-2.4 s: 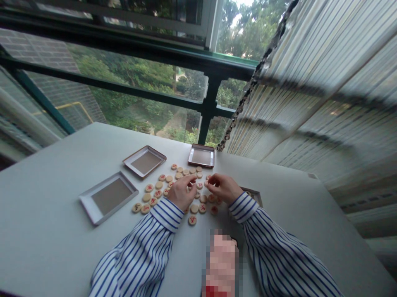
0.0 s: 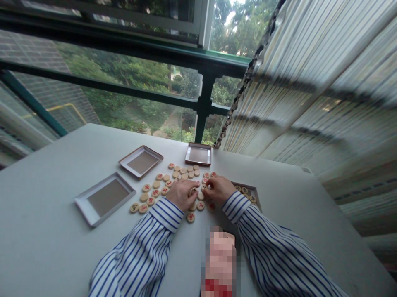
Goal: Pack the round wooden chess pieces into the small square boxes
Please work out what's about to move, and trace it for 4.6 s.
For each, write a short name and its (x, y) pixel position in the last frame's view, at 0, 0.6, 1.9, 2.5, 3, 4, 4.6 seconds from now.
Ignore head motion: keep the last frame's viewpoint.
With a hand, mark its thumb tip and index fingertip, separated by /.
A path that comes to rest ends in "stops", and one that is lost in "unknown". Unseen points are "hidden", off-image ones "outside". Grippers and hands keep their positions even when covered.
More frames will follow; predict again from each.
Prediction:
round wooden chess piece with black character: hidden hidden (192, 175) (194, 176) (196, 179) (237, 177) (254, 185)
left hand: (196, 192)/(200, 187) (190, 186)/(193, 181) (192, 181)/(192, 173) (194, 181)/(192, 175) (197, 182)/(194, 176) (241, 184)/(234, 174) (257, 191)/(254, 183)
right hand: (204, 190)/(207, 187) (205, 180)/(206, 178) (193, 173)/(194, 174) (194, 175)/(193, 177) (211, 175)/(209, 176) (262, 183)/(254, 178) (263, 185)/(256, 182)

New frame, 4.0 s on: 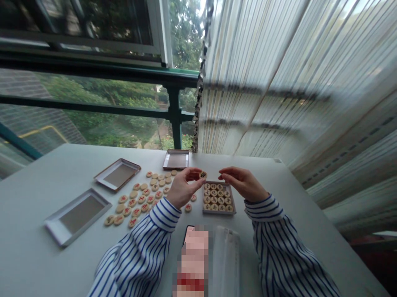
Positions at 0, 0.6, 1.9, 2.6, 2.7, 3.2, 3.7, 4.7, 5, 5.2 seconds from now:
round wooden chess piece with black character: (203, 175) (220, 180) (220, 180) (218, 180) (218, 180) (219, 181) (220, 181) (228, 183) stops
left hand: (205, 180)/(202, 172) (222, 184)/(220, 178) (220, 183)/(219, 179) (222, 184)/(219, 181) (222, 183)/(219, 181) (218, 178)/(219, 180) (218, 178)/(218, 180) (205, 183)/(208, 180) stops
right hand: (223, 176)/(218, 173) (228, 179)/(224, 177) (221, 183)/(219, 179) (221, 184)/(218, 180) (221, 185)/(218, 180) (220, 186)/(217, 181) (222, 186)/(220, 181) (229, 184)/(228, 183) (230, 187)/(228, 185) (229, 188)/(228, 186)

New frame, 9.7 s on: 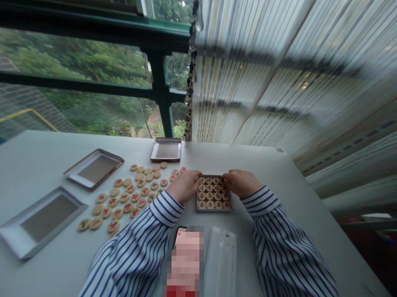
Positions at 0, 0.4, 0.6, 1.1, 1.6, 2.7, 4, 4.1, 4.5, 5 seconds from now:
left hand: (200, 179)/(203, 175) (201, 179)/(203, 175) (201, 179)/(203, 175) (201, 179)/(203, 174) (194, 189)/(198, 180) (192, 209)/(199, 200) (132, 217)/(134, 212) (132, 217)/(135, 212) (132, 217)/(134, 210) (169, 203)/(170, 197)
right hand: (227, 181)/(222, 180) (227, 181)/(222, 181) (227, 181)/(222, 180) (227, 181)/(222, 178) (236, 194)/(231, 183) (231, 212)/(224, 194) (240, 198)/(238, 193) (241, 198)/(239, 193) (239, 197)/(236, 192) (229, 202)/(225, 197)

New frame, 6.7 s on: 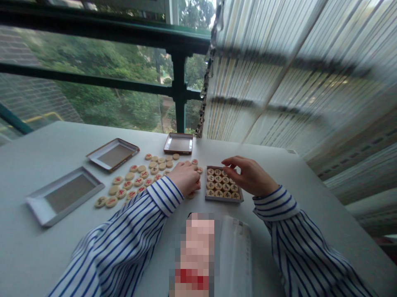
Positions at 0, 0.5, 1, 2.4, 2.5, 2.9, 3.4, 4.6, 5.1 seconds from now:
round wooden chess piece with red character: hidden hidden (199, 177) (213, 173) (214, 173) (217, 175) (227, 175) stops
left hand: (199, 185)/(197, 183) (199, 183)/(196, 183) (200, 179)/(201, 176) (214, 177)/(216, 173) (215, 177)/(218, 172) (219, 178)/(220, 173) (226, 179)/(225, 172) (231, 176)/(229, 172) (229, 174)/(231, 174)
right hand: (225, 169)/(221, 165) (225, 169)/(221, 165) (226, 169)/(221, 165) (232, 170)/(227, 167) (234, 170)/(229, 168) (238, 172)/(233, 174) (237, 175)/(233, 176) (234, 174)/(230, 174) (234, 179)/(228, 173)

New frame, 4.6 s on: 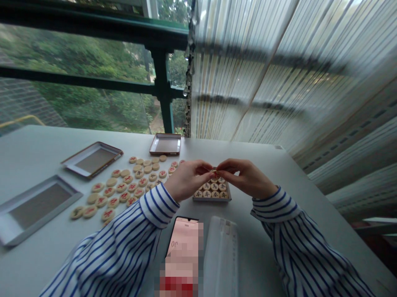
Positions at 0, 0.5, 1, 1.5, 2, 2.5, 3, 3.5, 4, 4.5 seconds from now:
round wooden chess piece with red character: (213, 172) (214, 172) (214, 174) (213, 175) (221, 178) (222, 181) (225, 186) (223, 191) stops
left hand: (216, 176)/(215, 171) (214, 174)/(216, 173) (217, 175)/(217, 175) (213, 173)/(215, 175) (195, 173)/(198, 168) (195, 177)/(199, 172) stops
right hand: (219, 173)/(216, 173) (219, 178)/(214, 173) (218, 181)/(214, 176) (217, 182)/(214, 177) (222, 183)/(218, 179) (225, 186)/(223, 184) (226, 188)/(227, 188) (225, 192)/(225, 192) (226, 194)/(224, 194) (225, 196)/(225, 195)

